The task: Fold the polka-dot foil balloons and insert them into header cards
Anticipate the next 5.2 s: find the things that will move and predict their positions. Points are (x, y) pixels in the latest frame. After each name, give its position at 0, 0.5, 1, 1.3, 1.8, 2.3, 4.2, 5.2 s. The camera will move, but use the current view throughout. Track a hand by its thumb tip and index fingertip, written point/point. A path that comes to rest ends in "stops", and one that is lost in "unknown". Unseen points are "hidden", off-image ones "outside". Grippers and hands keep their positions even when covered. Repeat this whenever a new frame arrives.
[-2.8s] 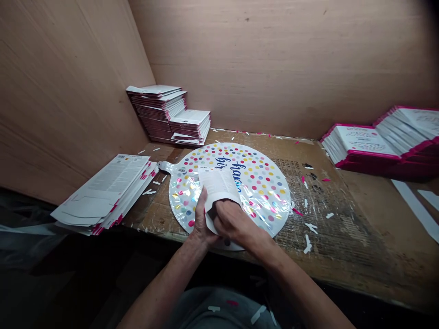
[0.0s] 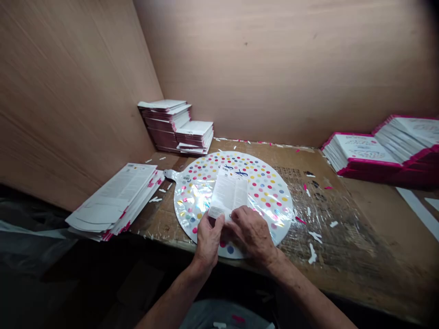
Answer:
white printed header card sleeve: (229, 196) (202, 162) (197, 128) stops
polka-dot birthday foil balloon: (240, 179) (240, 179) (240, 179) (222, 190) (225, 194) (229, 191) (238, 187) (255, 202)
left hand: (226, 212)/(223, 211) (182, 160)/(183, 167) (190, 171)/(187, 170) (208, 226)/(196, 205) (177, 189)/(181, 185) (186, 178)/(184, 180) (252, 215)/(244, 193) (247, 229)/(236, 242)
right hand: (229, 222)/(234, 223) (203, 227)/(208, 230) (206, 217)/(210, 229) (176, 190)/(178, 192) (189, 183)/(191, 190) (187, 183)/(187, 189) (256, 180)/(257, 179) (241, 175)/(239, 171)

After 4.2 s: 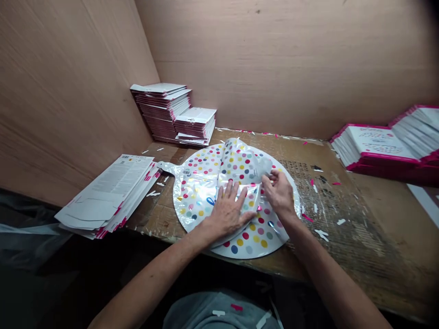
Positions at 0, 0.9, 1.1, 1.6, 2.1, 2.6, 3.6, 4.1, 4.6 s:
polka-dot birthday foil balloon: (241, 183) (257, 200) (263, 190) (257, 179) (255, 168) (255, 169) (225, 200) (209, 189) (218, 189)
left hand: (255, 212)/(247, 188) (253, 230)/(240, 243) (255, 191)/(253, 207) (234, 188)/(237, 187) (224, 173)/(221, 167) (239, 172)/(232, 162) (203, 211)/(213, 208) (196, 202)/(186, 185) (194, 195)/(206, 186)
right hand: (261, 176)/(261, 173) (244, 169)/(241, 164) (281, 187)/(262, 167) (277, 180)/(269, 184) (289, 174)/(288, 176) (271, 186)/(267, 171) (246, 224)/(233, 206) (225, 187)/(235, 196) unknown

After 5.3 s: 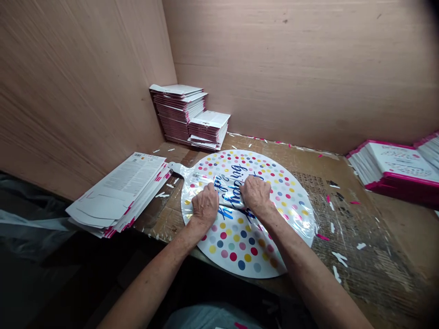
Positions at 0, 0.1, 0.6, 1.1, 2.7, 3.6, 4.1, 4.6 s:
polka-dot birthday foil balloon: (230, 193) (227, 192) (242, 214) (257, 225) (244, 216) (253, 230) hidden hidden
white printed header card sleeve: (119, 188) (119, 188) (120, 189) (184, 189) (233, 170) (241, 191) (249, 205) (259, 218)
left hand: (215, 191)/(211, 189) (215, 192)/(212, 191) (141, 193)/(135, 195) (211, 184)/(200, 187) (238, 208)/(223, 188) (216, 190)/(252, 187) (229, 197)/(254, 198) (242, 209)/(256, 224)
right hand: (240, 183)/(244, 184) (229, 182)/(234, 178) (245, 201)/(244, 198) (259, 207)/(260, 210) (253, 193)/(254, 200) (258, 249)/(247, 229) (244, 233)/(238, 228) (252, 253)/(239, 239)

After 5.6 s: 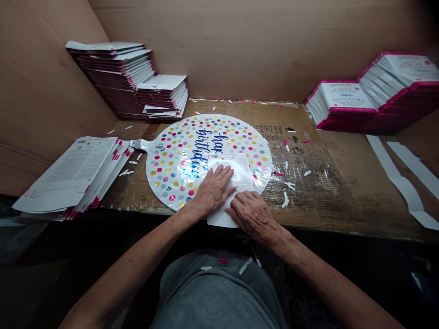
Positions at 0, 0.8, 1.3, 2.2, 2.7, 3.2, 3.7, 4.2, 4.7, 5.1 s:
white printed header card sleeve: (230, 187) (232, 193) (230, 188) (215, 167) (196, 156) (158, 84) stops
polka-dot birthday foil balloon: (208, 157) (208, 157) (208, 157) (208, 157) (208, 157) (208, 157) (199, 154) (194, 159) (207, 167) (221, 168)
left hand: (234, 189)/(235, 174) (236, 193)/(240, 180) (235, 233)/(234, 216) (210, 178)/(208, 181) (180, 160)/(184, 172) (138, 88)/(139, 100) (157, 185)/(150, 177) (142, 164)/(149, 161) (180, 174)/(173, 162) (210, 196)/(197, 185)
right hand: (230, 208)/(235, 210) (234, 219)/(242, 219) (246, 228)/(238, 220) (220, 192)/(218, 188) (192, 169)/(198, 178) (178, 195)/(185, 203) (138, 166)/(140, 165) (149, 157)/(156, 164) (220, 149)/(225, 155) (221, 161)/(221, 152)

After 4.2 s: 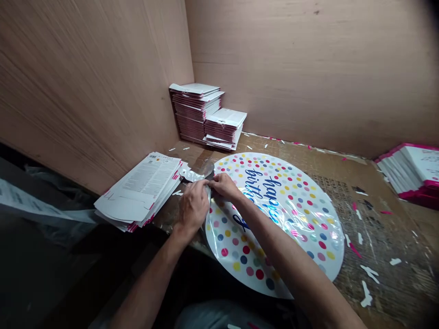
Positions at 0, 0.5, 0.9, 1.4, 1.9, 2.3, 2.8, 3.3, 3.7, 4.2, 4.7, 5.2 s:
polka-dot birthday foil balloon: (269, 208) (267, 214) (280, 218) (306, 217) (288, 187) (283, 179) (276, 180) (286, 202) (250, 221) (235, 207) (232, 207) (237, 218)
left hand: (203, 189)/(208, 186) (236, 211)/(230, 194) (266, 248)/(250, 226) (297, 231)/(293, 258) (268, 208)/(256, 205) (247, 183)/(245, 186) (260, 190)/(252, 177) (271, 207)/(267, 184) (231, 231)/(242, 224) (212, 221)/(213, 210) (223, 212)/(221, 197) (215, 217)/(237, 214)
right hand: (206, 181)/(210, 189) (282, 194)/(286, 202) (283, 208)/(281, 197) (314, 269)/(329, 232) (300, 185)/(301, 194) (323, 189)/(318, 193) (299, 202)/(292, 187) (309, 232)/(299, 228) (279, 249)/(265, 223) (249, 210)/(248, 214) (240, 205)/(245, 197) (260, 236)/(244, 230)

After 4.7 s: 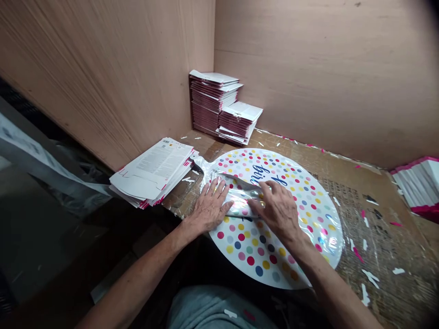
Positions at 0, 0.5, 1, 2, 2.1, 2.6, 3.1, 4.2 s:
polka-dot birthday foil balloon: (239, 197) (244, 208) (254, 193) (270, 217) (274, 220) (246, 241) (248, 240) (264, 211)
white printed header card sleeve: (154, 167) (154, 167) (154, 167) (194, 173) (217, 185) (230, 189) (232, 189) (268, 165)
left hand: (230, 201)/(229, 187) (222, 205)/(243, 205) (239, 189)/(235, 187) (226, 173)/(215, 175) (238, 174)/(224, 177) (224, 203)/(225, 193) (224, 204)/(224, 196) (265, 202)/(252, 188)
right hand: (248, 196)/(253, 189) (265, 227)/(250, 220) (266, 187)/(272, 187) (271, 199)/(275, 206) (277, 203)/(283, 211) (243, 217)/(247, 223) (242, 217)/(246, 222) (285, 196)/(280, 194)

